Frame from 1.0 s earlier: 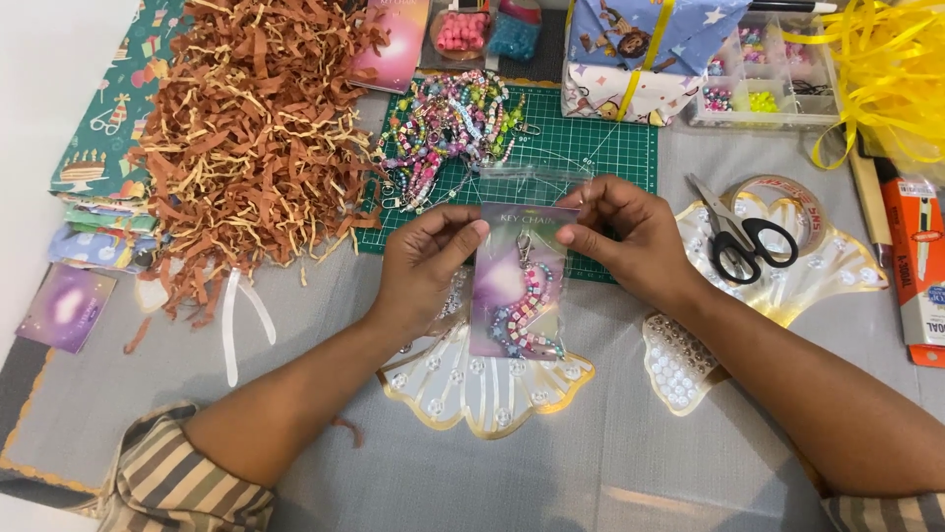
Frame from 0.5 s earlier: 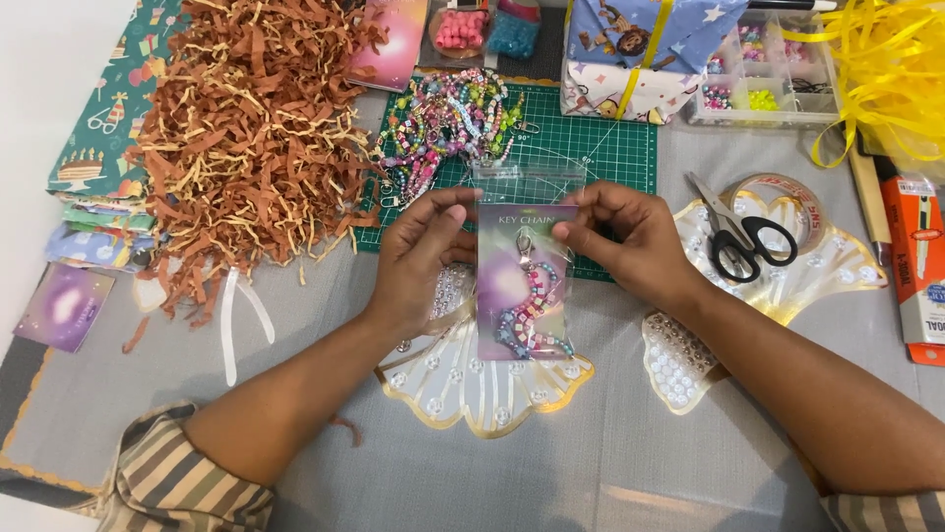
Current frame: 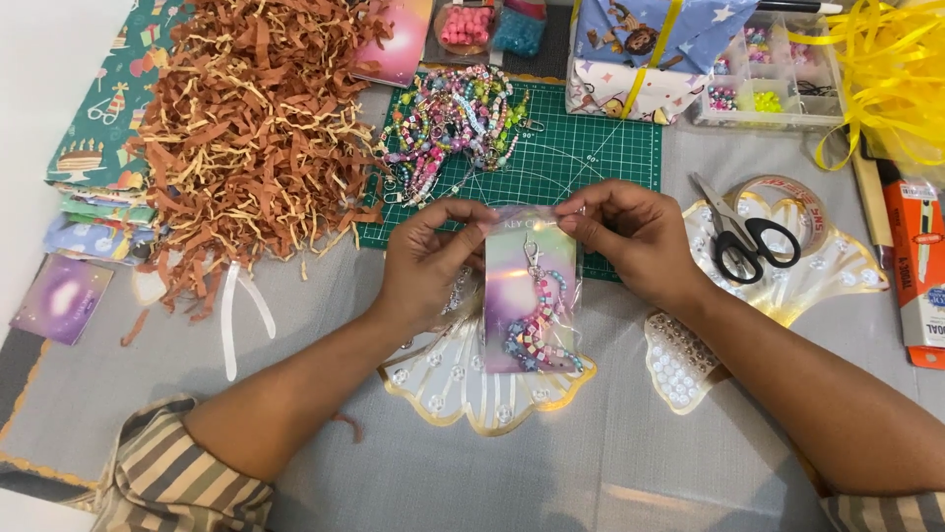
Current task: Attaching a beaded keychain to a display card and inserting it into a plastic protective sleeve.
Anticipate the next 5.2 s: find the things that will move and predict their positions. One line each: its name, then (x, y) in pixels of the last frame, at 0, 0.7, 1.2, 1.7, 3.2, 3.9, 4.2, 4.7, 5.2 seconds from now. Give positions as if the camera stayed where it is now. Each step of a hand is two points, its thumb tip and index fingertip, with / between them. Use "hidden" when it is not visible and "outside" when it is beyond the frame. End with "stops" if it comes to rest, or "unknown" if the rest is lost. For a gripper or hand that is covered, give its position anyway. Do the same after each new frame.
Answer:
beaded keychain on card in clear plastic sleeve: (532, 290) (528, 296) (531, 298) (536, 310) (535, 228) (522, 278) (525, 280) (515, 283) (528, 296)
left hand: (486, 221)/(492, 212) (502, 235)/(505, 227) (511, 251)/(509, 228) (511, 239)/(520, 233) (523, 281)/(526, 247) (502, 228)/(491, 196) (494, 219)/(496, 193) (492, 221)/(488, 214) (506, 244)/(503, 223)
right hand: (559, 226)/(558, 210) (564, 227)/(555, 225) (556, 232)/(548, 230) (551, 238)/(547, 240) (583, 208)/(575, 215) (566, 235)/(556, 192) (566, 226)/(555, 222) (569, 241)/(559, 228) (556, 232)/(549, 226)

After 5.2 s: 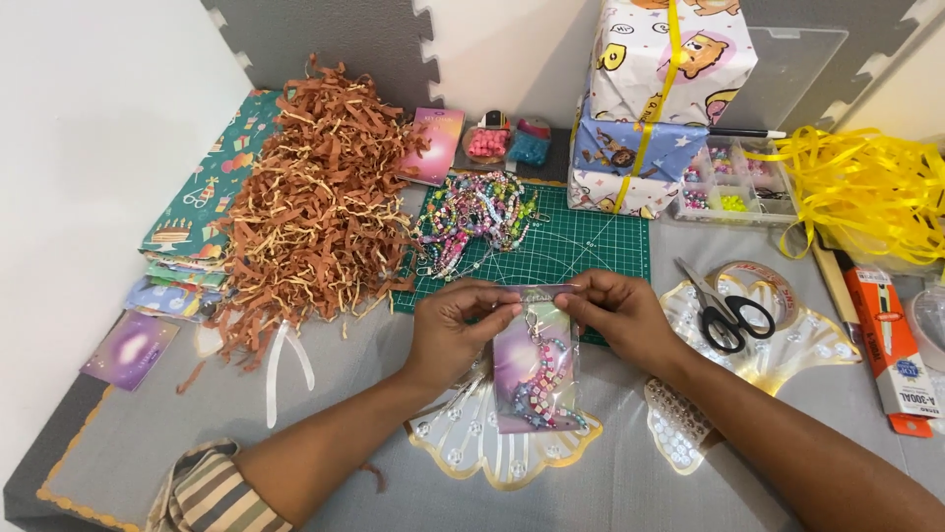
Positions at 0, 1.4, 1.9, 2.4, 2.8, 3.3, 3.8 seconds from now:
beaded keychain on card in clear plastic sleeve: (537, 359) (632, 277) (653, 270) (655, 280) stops
left hand: (519, 310)/(516, 293) (496, 300)/(510, 294) (496, 300)/(507, 297) (499, 301)/(510, 298) stops
right hand: (561, 303)/(555, 298) (586, 314)/(602, 266) (603, 297)/(626, 254) outside outside outside outside

